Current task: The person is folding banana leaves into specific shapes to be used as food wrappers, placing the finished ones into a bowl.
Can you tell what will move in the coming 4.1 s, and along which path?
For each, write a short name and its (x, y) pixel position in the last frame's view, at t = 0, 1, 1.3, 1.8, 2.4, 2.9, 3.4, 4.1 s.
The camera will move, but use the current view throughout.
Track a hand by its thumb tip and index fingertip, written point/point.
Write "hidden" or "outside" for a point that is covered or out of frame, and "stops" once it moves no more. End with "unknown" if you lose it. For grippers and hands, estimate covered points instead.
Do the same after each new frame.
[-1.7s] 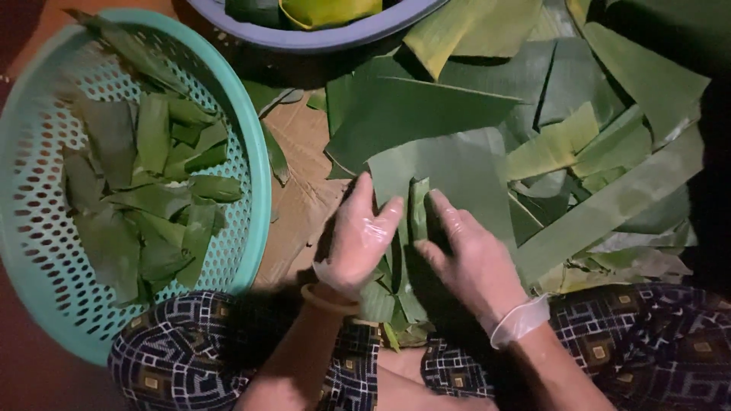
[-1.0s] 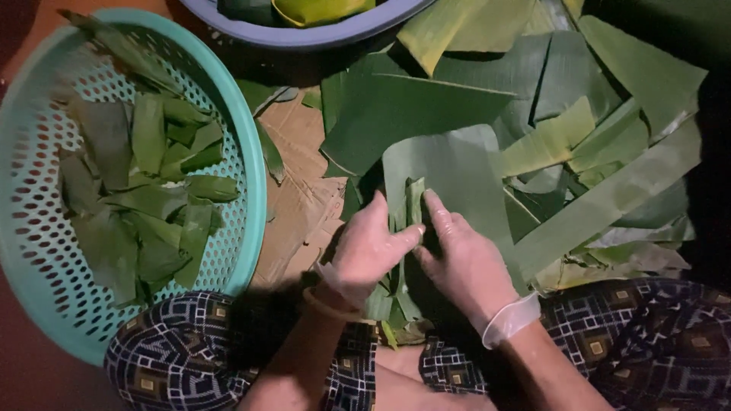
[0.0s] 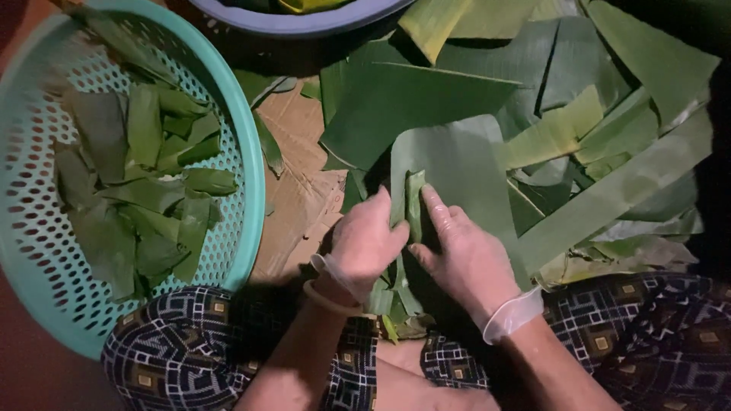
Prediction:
left hand: (399, 223)/(390, 207) (403, 227)/(389, 195) (406, 224)/(393, 193) (411, 229)/(397, 194) (406, 225)/(398, 192) (405, 228)/(399, 193) (407, 230)/(400, 193) (410, 238)/(397, 195)

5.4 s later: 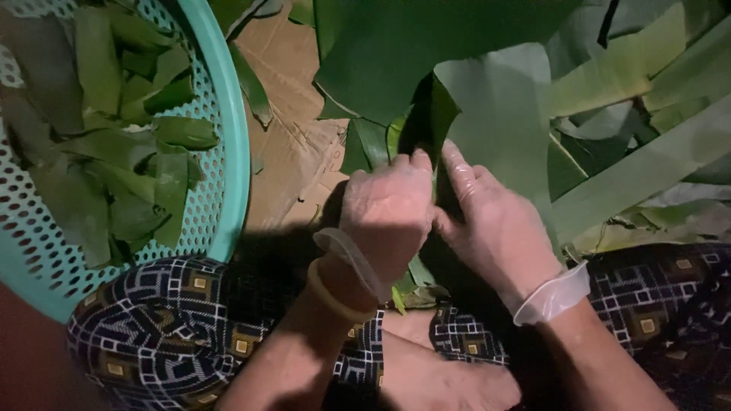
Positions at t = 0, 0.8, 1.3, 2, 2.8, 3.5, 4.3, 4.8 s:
left hand: (429, 198)/(415, 162) (420, 180)/(413, 159) (422, 192)/(412, 168) (421, 190)/(411, 166) (428, 190)/(417, 167) (414, 178)/(414, 166) (420, 180)/(416, 150) (414, 177)/(414, 151)

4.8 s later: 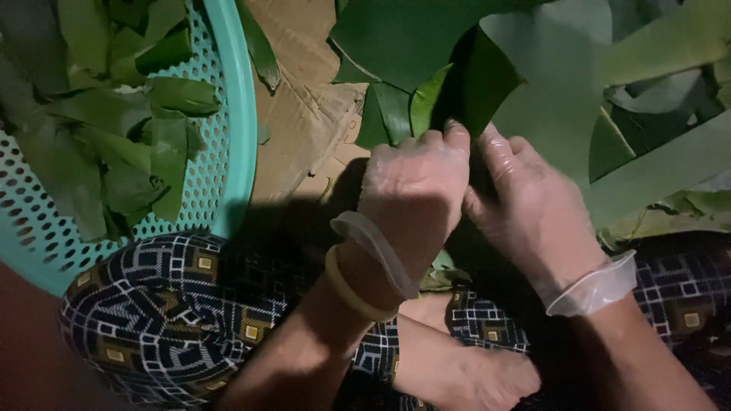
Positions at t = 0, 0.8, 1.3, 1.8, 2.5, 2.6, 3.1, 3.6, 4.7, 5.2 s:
left hand: (441, 150)/(444, 120) (444, 152)/(444, 117) (441, 151)/(445, 116) (446, 153)/(444, 121) (449, 168)/(443, 121) (451, 168)/(442, 119) (444, 157)/(442, 121) (448, 172)/(441, 132) (440, 167)/(441, 128) (444, 162)/(444, 120)
right hand: (466, 190)/(474, 122) (464, 192)/(478, 123) (464, 189)/(479, 123) (464, 191)/(479, 124) (475, 192)/(481, 135) (476, 194)/(477, 129) (471, 193)/(474, 124) stops

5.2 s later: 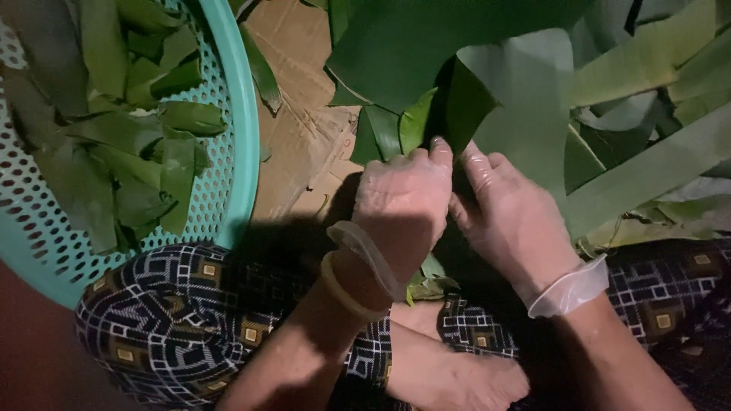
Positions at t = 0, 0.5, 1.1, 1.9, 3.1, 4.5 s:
left hand: (431, 175)/(430, 137) (433, 171)/(432, 134) (435, 165)/(431, 133) (434, 165)/(433, 134) (429, 170)/(431, 131) (433, 156)/(434, 129)

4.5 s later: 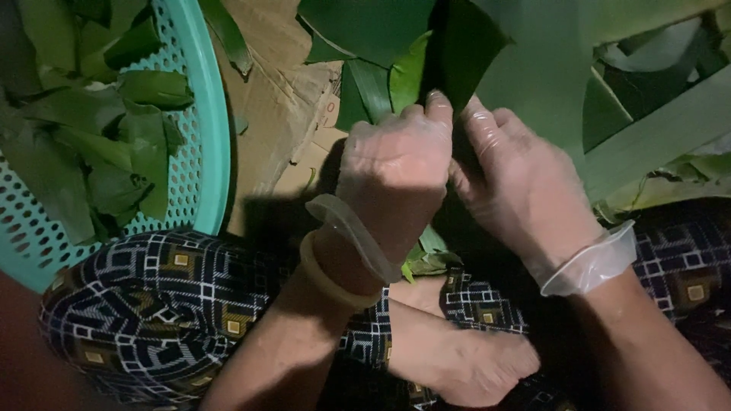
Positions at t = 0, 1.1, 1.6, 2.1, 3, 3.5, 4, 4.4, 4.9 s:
gray-green banana leaf sheet: (514, 59) (512, 81) (512, 79) (513, 70) (516, 65) stops
right hand: (453, 164)/(462, 94) (448, 163)/(458, 92) (452, 166)/(456, 94) (454, 163)/(461, 100) (454, 164)/(463, 101) (455, 162)/(463, 109) (456, 163)/(459, 106) (453, 164)/(458, 102) (458, 163)/(465, 107)

